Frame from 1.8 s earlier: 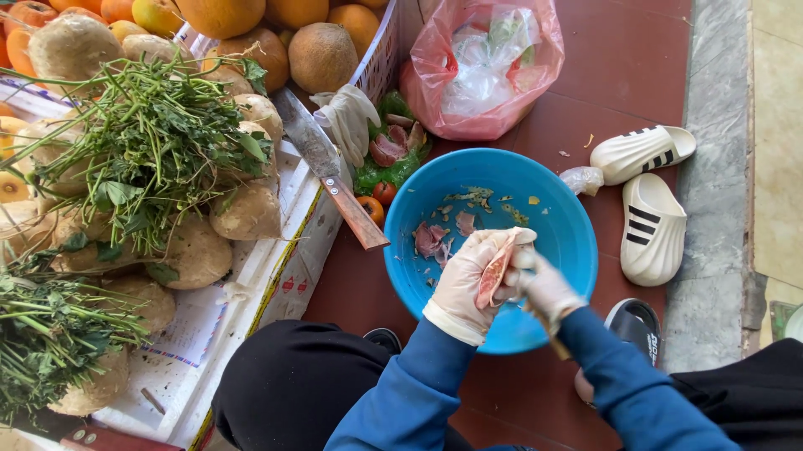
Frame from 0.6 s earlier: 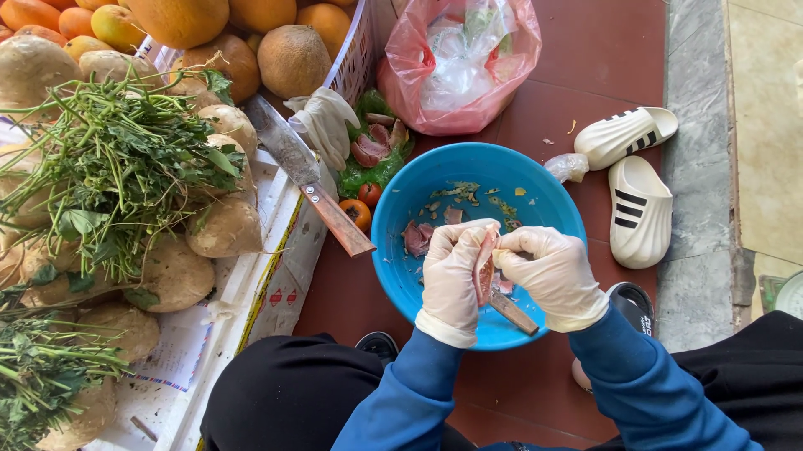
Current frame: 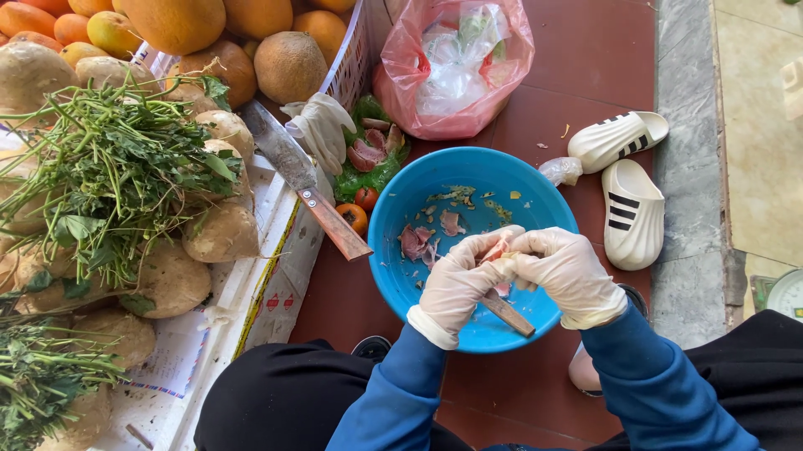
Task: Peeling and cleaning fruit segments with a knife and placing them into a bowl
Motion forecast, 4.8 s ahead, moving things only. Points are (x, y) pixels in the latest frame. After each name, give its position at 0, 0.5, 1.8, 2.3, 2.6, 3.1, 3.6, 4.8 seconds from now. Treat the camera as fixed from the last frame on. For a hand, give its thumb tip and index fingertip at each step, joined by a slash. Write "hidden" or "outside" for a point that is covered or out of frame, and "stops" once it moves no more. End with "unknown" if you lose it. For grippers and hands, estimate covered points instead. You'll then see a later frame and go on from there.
pink pomelo segment: (494, 253) (491, 249) (482, 248) (474, 261) (427, 251) (455, 246) (455, 247) (437, 234)
small wooden-handled knife: (496, 303) (496, 303) (496, 303) (496, 303) (496, 303) (496, 303) (496, 303) (523, 284)
left hand: (525, 263)/(510, 235) (494, 239)/(491, 225) (478, 241)/(484, 233) (477, 246)/(492, 243) (387, 220)/(428, 214) (434, 223)/(442, 199) (465, 227)/(448, 220) (425, 208)/(422, 222)
right hand: (512, 261)/(503, 259) (514, 256)/(508, 245) (511, 228)/(510, 237) (494, 256)/(489, 255) (500, 263)/(500, 265) (462, 261)/(459, 245) (481, 252)/(473, 246) (519, 267)/(509, 250)

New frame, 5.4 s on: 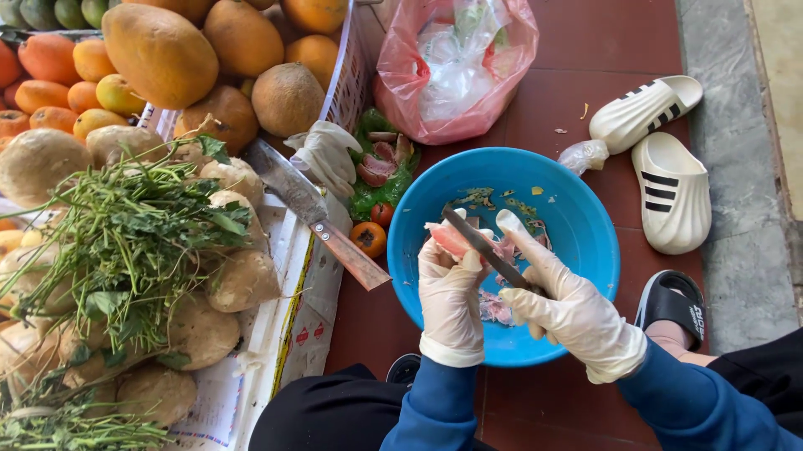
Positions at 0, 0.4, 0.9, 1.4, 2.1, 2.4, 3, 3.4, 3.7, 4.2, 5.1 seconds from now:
pink pomelo segment: (453, 241) (454, 251) (454, 247) (464, 250) (472, 251) (483, 254) (480, 251) (479, 249) (487, 244) (480, 246) (459, 264)
small wooden-handled knife: (514, 278) (517, 282) (520, 286) (521, 283) (535, 292) (549, 292) (542, 303) (546, 293) (554, 292) (536, 297) (534, 299)
left hand: (474, 254)/(455, 225) (485, 261)/(459, 222) (482, 264)/(457, 231) (488, 267)/(461, 229) (489, 269)/(470, 223) (484, 270)/(471, 233) (488, 268)/(470, 226) (477, 264)/(471, 225) (487, 253)/(479, 231) (513, 267)/(471, 216) (471, 258)/(458, 231)
right hand: (504, 294)/(506, 221) (507, 304)/(508, 228) (507, 308)/(510, 232) (511, 298)/(503, 238) (530, 313)/(507, 256) (553, 308)/(501, 274) (532, 291)/(513, 261) (544, 298)/(509, 263) (549, 299)/(525, 256) (530, 312)/(513, 266) (529, 292)/(497, 254)

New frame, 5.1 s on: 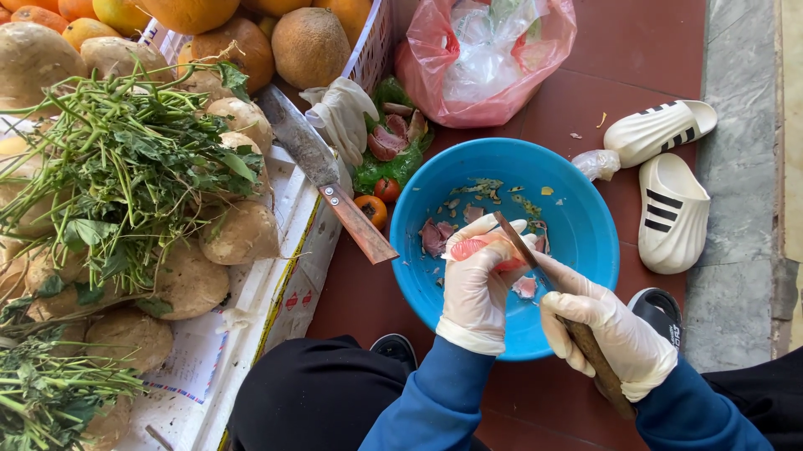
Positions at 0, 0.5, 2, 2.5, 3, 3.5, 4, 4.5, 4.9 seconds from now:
small wooden-handled knife: (557, 301) (533, 293) (556, 271) (529, 282) (556, 277) (560, 277) (520, 318) (522, 307) (522, 307)
left hand: (499, 248)/(487, 219) (483, 233)/(499, 222) (489, 241)/(472, 232) (482, 235)/(475, 222) (497, 237)/(481, 213) (491, 237)/(491, 210) (458, 221)/(483, 213) (462, 226)/(488, 218) (476, 218)/(478, 227)
right hand: (555, 293)/(522, 250) (517, 304)/(525, 238) (543, 258)/(545, 220) (516, 295)/(521, 227) (560, 277)/(519, 254) (562, 274)/(524, 245) (494, 309)/(509, 276) (499, 274)/(498, 262) (520, 273)/(515, 263)

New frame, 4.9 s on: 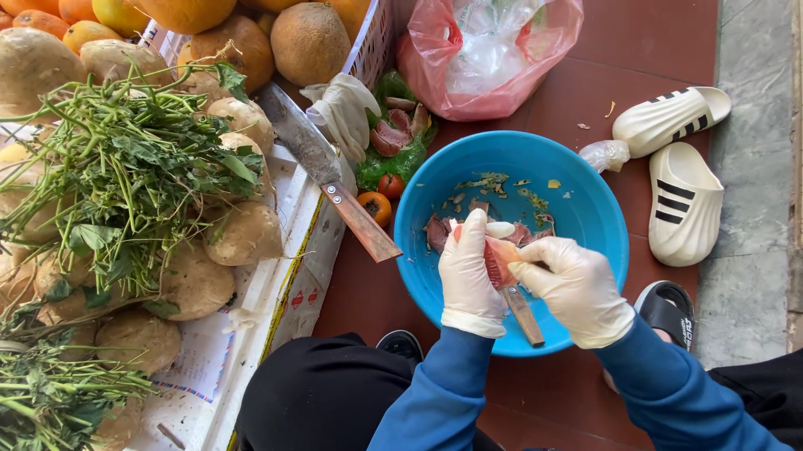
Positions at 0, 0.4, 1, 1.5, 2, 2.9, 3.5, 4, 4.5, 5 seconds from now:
pink pomelo segment: (494, 258) (515, 267) (503, 243) (533, 246) (523, 232) (519, 240) (522, 235) (526, 247) (528, 242) (530, 236)
left hand: (474, 213)/(476, 222) (517, 216)/(510, 235) (501, 214)/(505, 202) (521, 228)/(510, 237) (508, 222)/(493, 226) (500, 226)/(502, 219) (513, 230)/(500, 222) (511, 250)/(502, 241) unknown
right hand: (519, 268)/(514, 258) (550, 214)/(549, 212) (536, 238)/(544, 202) (549, 238)/(552, 169) (562, 258)/(566, 184) (545, 236)/(539, 220) (546, 235)/(542, 219) (550, 251)/(544, 244) (513, 238)/(504, 240) (546, 231)/(543, 229)

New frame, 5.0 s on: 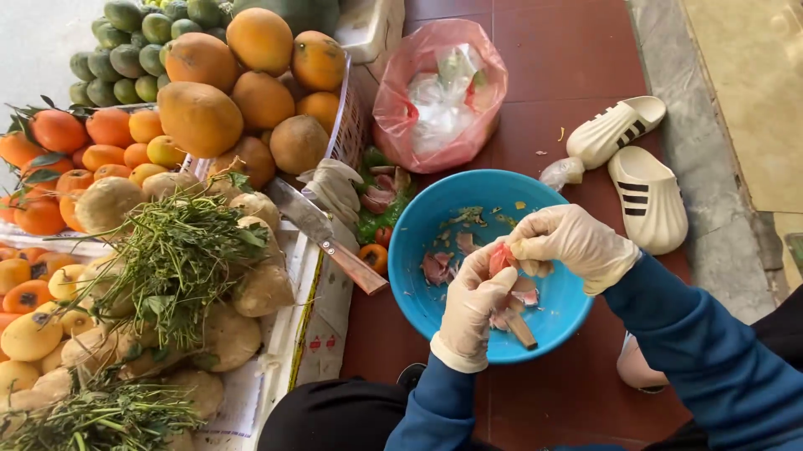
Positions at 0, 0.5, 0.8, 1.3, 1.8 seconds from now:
pink pomelo segment: (501, 261) (487, 272) (473, 262) stops
left hand: (511, 269)/(505, 240) (453, 246)/(493, 237) (427, 247)/(474, 231) (432, 250)/(476, 231) (455, 252)/(464, 242)
right hand: (515, 253)/(512, 252) (513, 244)/(504, 241) (490, 256)/(488, 248) (490, 266)/(479, 261) (489, 265)/(489, 261)

